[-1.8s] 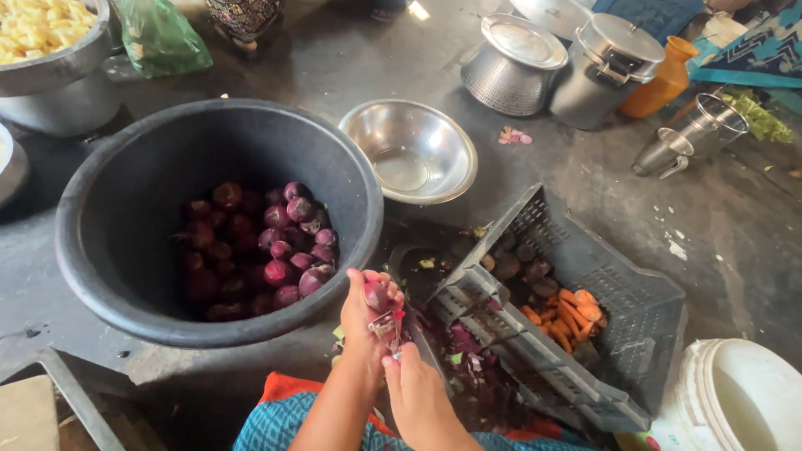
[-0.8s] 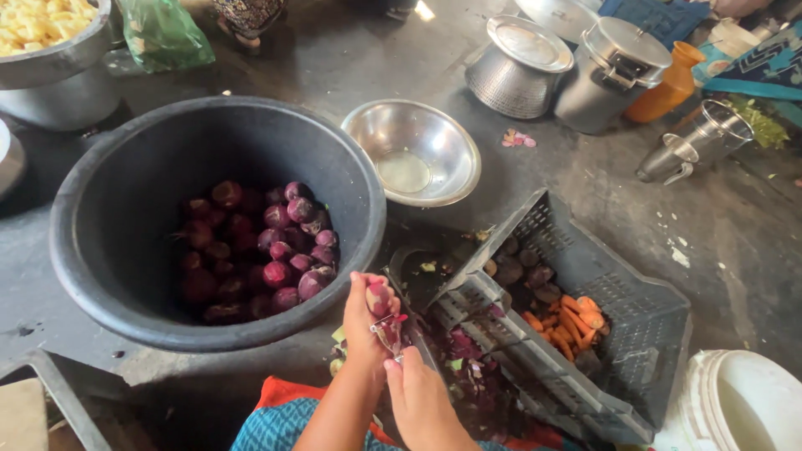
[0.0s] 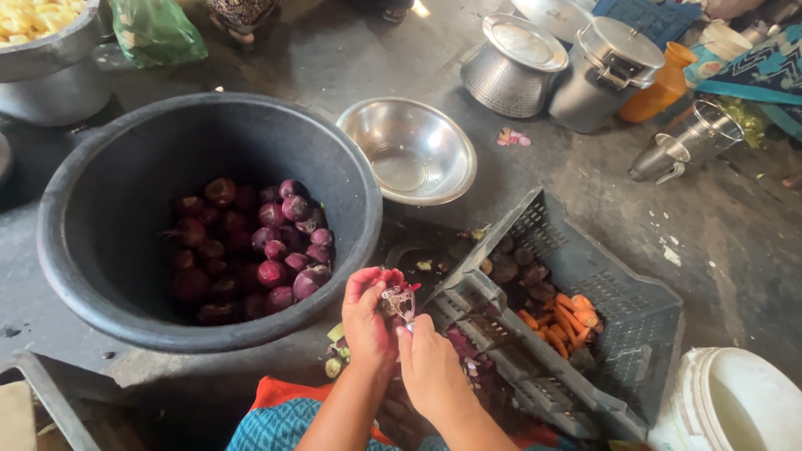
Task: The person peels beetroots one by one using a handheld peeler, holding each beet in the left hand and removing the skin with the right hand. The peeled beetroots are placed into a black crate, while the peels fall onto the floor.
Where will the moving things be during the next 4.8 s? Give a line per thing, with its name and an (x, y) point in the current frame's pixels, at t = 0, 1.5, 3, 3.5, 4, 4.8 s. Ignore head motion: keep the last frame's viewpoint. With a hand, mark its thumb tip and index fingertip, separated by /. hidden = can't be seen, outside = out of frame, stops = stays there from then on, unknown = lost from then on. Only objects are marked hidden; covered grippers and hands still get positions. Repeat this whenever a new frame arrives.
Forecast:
metal handheld peeler: (401, 307) (401, 312) (423, 304) (391, 311) (390, 329) (473, 348)
small reddish-purple beetroot: (387, 297) (383, 303) (396, 302) (377, 306) (378, 314) hidden
left hand: (381, 284)/(376, 275) (345, 279)/(380, 283) (380, 274)/(396, 280) (327, 280)/(372, 293) (318, 292)/(366, 309) (296, 263)/(278, 244)
right hand: (402, 330)/(413, 337) (402, 334)/(412, 340) (430, 326)/(433, 345) (393, 332)/(404, 337) (395, 356)/(407, 361) (479, 374)/(493, 366)

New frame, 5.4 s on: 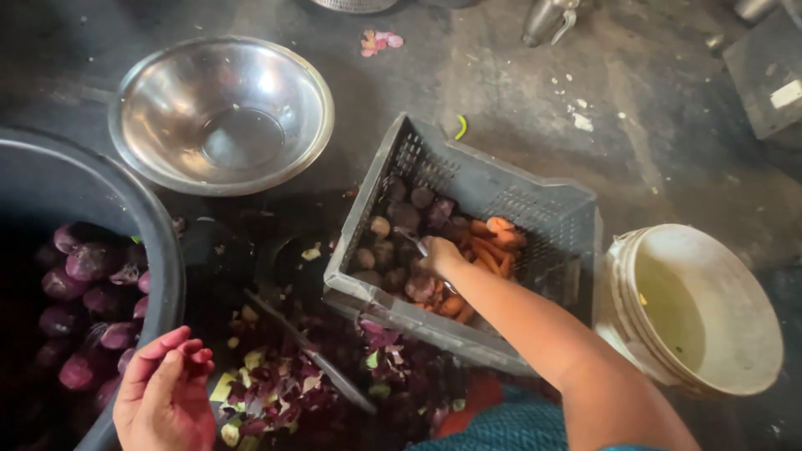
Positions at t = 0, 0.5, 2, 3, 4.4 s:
metal handheld peeler: (415, 242) (419, 242) (224, 398) outside (198, 441)
beetroot with pale brown skin: hidden hidden (204, 402) (189, 428) (173, 428)
left hand: (173, 354)/(175, 335) (221, 339)/(229, 322) (158, 370)/(178, 362) (132, 412)/(160, 420) (71, 436)/(145, 415)
right hand: (418, 262)/(423, 251) (416, 263)/(424, 254) outside/(244, 418) outside outside

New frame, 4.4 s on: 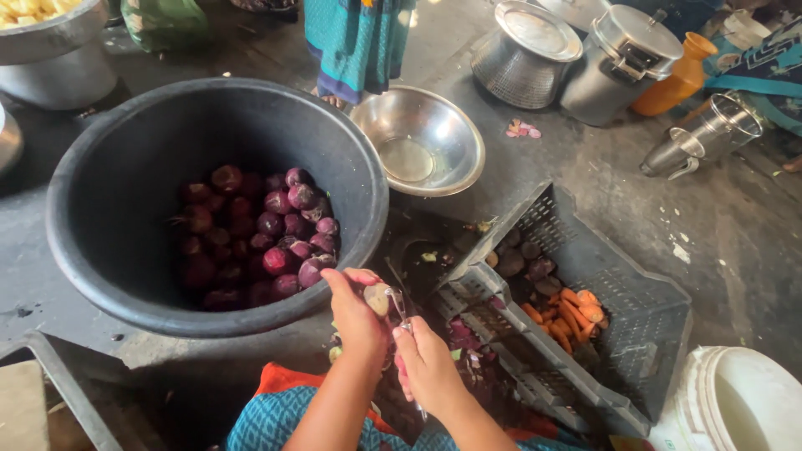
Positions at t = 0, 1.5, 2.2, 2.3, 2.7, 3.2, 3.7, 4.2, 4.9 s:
metal handheld peeler: (400, 309) (386, 328) (414, 311) (403, 307) (389, 309) (422, 313) (429, 324) (398, 305) (424, 300)
beetroot with pale brown skin: (377, 299) (371, 301) (387, 296) (387, 297) (379, 300) (399, 290) (399, 288) (387, 296) (389, 292)
left hand: (326, 275)/(367, 283) (340, 276)/(368, 289) (341, 267)/(387, 275) (334, 273)/(382, 281) (321, 277)/(373, 290) (383, 271)/(400, 267) (374, 262)/(395, 273) (347, 268)/(380, 287) (378, 274)/(383, 268)
right hand: (397, 329)/(399, 342) (383, 357)/(395, 348) (417, 335)/(424, 342) (403, 332)/(413, 333) (392, 340)/(400, 332) (422, 341)/(430, 342) (430, 350)/(434, 350) (399, 335)/(412, 334) (424, 328)/(433, 329)

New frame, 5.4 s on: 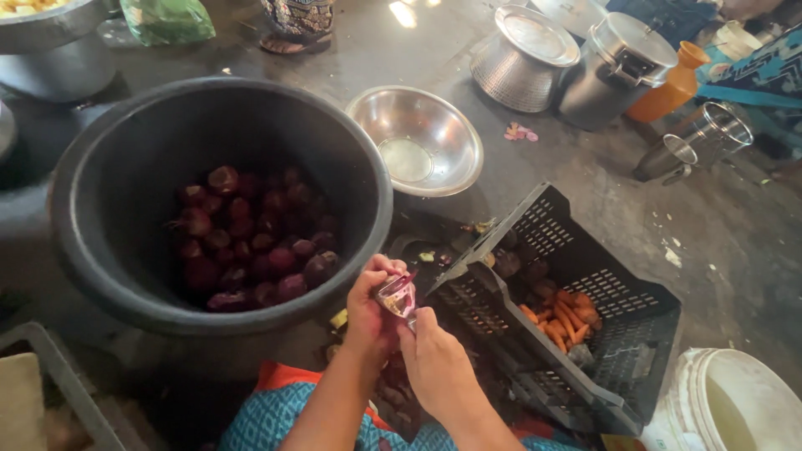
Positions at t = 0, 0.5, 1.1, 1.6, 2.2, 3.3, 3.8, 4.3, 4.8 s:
metal handheld peeler: (401, 302) (402, 313) (420, 298) (385, 322) (400, 299) (406, 299) (391, 340) (423, 302) (398, 313)
beetroot with pale brown skin: (391, 291) (392, 298) (394, 288) (368, 290) (389, 294) (390, 295) (383, 301) (395, 295) (380, 297)
left hand: (384, 273)/(388, 273) (370, 266)/(383, 281) (379, 260)/(397, 263) (316, 262)/(363, 280) (376, 276)/(385, 274) (365, 270)/(385, 281) (351, 275)/(381, 286) (384, 274)/(396, 259) (383, 292)/(387, 282)
right hand: (402, 330)/(415, 326) (401, 341)/(415, 338) (421, 327)/(432, 327) (390, 346)/(404, 346) (400, 325)/(415, 324) (405, 325)/(414, 330) (396, 362)/(406, 361) (423, 324)/(429, 335) (395, 346)/(410, 346)

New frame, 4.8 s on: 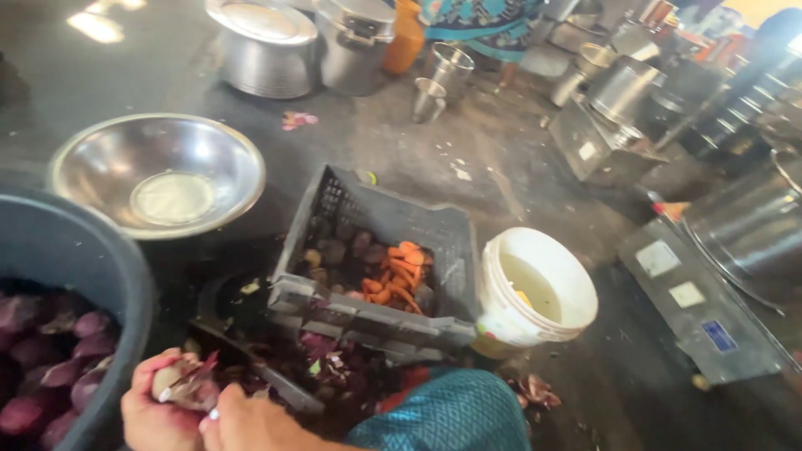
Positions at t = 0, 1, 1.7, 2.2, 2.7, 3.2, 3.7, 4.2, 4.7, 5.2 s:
metal handheld peeler: (200, 388) (207, 353) (262, 362) (232, 341) (245, 363) (206, 373) (201, 396) (217, 369) (180, 410) (223, 365)
beetroot with pale brown skin: (175, 382) (187, 367) (173, 376) (203, 343) (164, 359) (189, 378) (178, 390) (173, 376) (159, 393) (185, 352)
left hand: (177, 374)/(175, 361) (161, 355)/(166, 351) (123, 362)/(147, 349) (179, 353)/(185, 322) (139, 362)/(144, 332) (155, 359)/(172, 357) (119, 374)/(151, 382) (135, 356)/(161, 347) (88, 389)/(147, 383) (153, 359)/(170, 336)
right hand: (210, 428)/(236, 411) (222, 378)/(236, 380) (253, 397)/(267, 387) (220, 377)/(233, 368) (245, 388)/(256, 392) (209, 397)/(227, 401) (197, 435)/(214, 421) (227, 393)/(247, 393) (187, 441)/(211, 432) (238, 384)/(256, 384)

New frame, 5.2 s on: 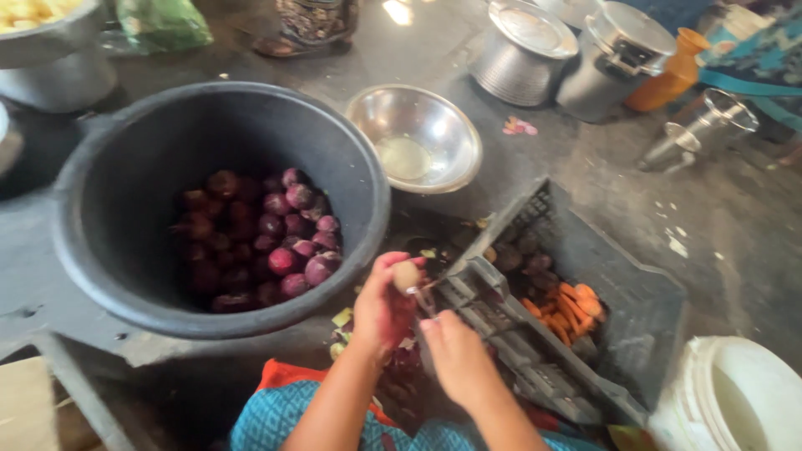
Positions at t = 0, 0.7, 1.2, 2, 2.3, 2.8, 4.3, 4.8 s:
metal handheld peeler: (422, 301) (442, 300) (396, 295) (417, 294) (430, 283) (400, 313) hidden hidden
beetroot with pale brown skin: (405, 276) (396, 284) (386, 290) (399, 290) (406, 292) (382, 291) (395, 280) (398, 271)
left hand: (386, 268)/(401, 258) (385, 263)/(396, 266) (352, 262)/(375, 281) (381, 262)/(393, 263) (393, 268)/(407, 270) (347, 260)/(376, 280) (402, 258)/(405, 242) (381, 243)/(393, 240)
right hand: (429, 321)/(437, 331) (445, 324)/(445, 342) (397, 319)/(411, 326) (415, 318)/(429, 328) (430, 305)/(443, 315) (400, 336)/(412, 340) unknown

